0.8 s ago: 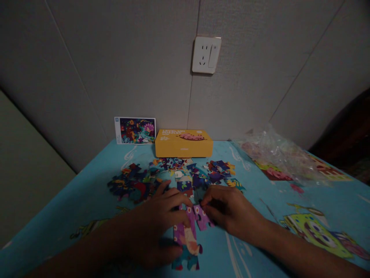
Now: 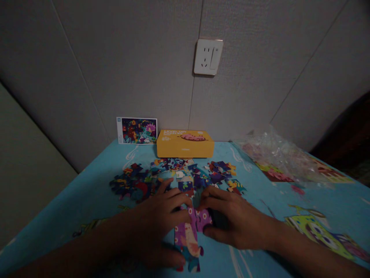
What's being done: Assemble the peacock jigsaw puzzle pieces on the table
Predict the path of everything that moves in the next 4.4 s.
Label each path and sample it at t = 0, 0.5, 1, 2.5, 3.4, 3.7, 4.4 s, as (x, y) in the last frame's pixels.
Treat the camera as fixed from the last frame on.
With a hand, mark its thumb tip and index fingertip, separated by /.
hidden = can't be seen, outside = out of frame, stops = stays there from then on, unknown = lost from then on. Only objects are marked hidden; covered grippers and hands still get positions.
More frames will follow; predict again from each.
left hand: (184, 271)/(191, 227) (184, 269)/(192, 227) (185, 267)/(192, 227) (184, 265)/(193, 226) (187, 258)/(191, 226) (186, 243)/(186, 227) (186, 268)/(192, 227)
right hand: (208, 231)/(197, 216) (207, 234)/(196, 223) (206, 235)/(197, 223) (206, 235)/(197, 221) (207, 228)/(200, 222) (207, 228)/(201, 227) (208, 236)/(198, 226)

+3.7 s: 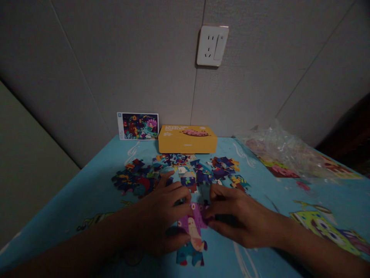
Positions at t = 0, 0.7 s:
left hand: (189, 237)/(190, 222) (190, 262)/(196, 222)
right hand: (211, 223)/(205, 223) (212, 231)/(201, 221)

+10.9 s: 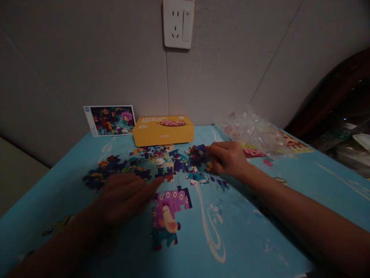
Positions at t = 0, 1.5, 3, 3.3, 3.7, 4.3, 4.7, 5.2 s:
purple puzzle piece with wing tip: hidden hidden hidden hidden hidden (178, 173) (185, 159) (193, 156)
dark puzzle piece with orange figure: hidden hidden hidden hidden (140, 154) (162, 173) (158, 153) (145, 152)
right hand: (212, 155)/(210, 159) (204, 152)/(204, 154) (201, 156)/(200, 156) (198, 155)/(197, 156) (196, 158)/(195, 159) (178, 174)/(181, 179) (185, 161)/(191, 171) (193, 157)/(196, 166)

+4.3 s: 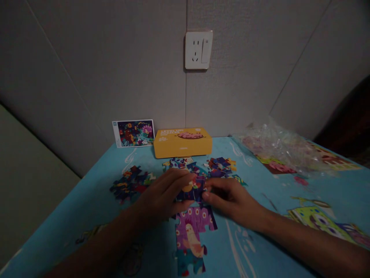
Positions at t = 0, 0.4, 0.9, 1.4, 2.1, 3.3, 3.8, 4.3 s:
purple puzzle piece with wing tip: (201, 189) (207, 174) (216, 171) (203, 189) (203, 192) (215, 252) stops
dark puzzle piece with orange figure: (187, 189) (179, 167) (165, 164) (157, 168) stops
left hand: (189, 195)/(194, 177) (177, 175)/(180, 160) (168, 192)/(174, 173) (194, 193)/(200, 186) (184, 266)/(194, 219) (187, 270)/(197, 235) outside/(202, 251) outside/(201, 257)
right hand: (203, 191)/(204, 196) (208, 177)/(214, 188) (217, 173)/(219, 182) (205, 197)/(209, 201) (207, 180)/(203, 182) (215, 235)/(214, 236) (213, 233)/(217, 238) (208, 232)/(212, 240)

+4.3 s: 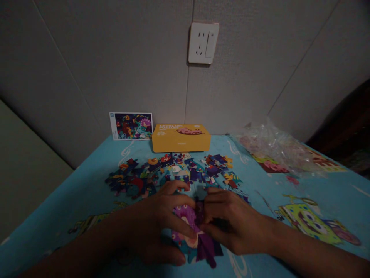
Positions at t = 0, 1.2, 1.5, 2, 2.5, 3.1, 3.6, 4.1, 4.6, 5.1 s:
teal, white and navy puzzle piece: hidden hidden hidden hidden hidden hidden (202, 176) (191, 180) (189, 182) (190, 194)
left hand: (184, 273)/(196, 248) (183, 257)/(197, 248) (182, 249)/(196, 243) (174, 205)/(180, 211) (181, 262)/(186, 212) (181, 241)/(186, 213) (182, 229)/(190, 215) (181, 198)/(185, 167) (177, 189)/(176, 172) (187, 204)/(190, 185)
right hand: (203, 225)/(207, 233) (227, 237)/(206, 240) (222, 237)/(208, 241) (213, 233)/(211, 236) outside/(201, 235) (221, 188)/(228, 189) (198, 182)/(197, 163) (199, 192)/(197, 174) (201, 195)/(200, 174) (198, 210)/(196, 195)

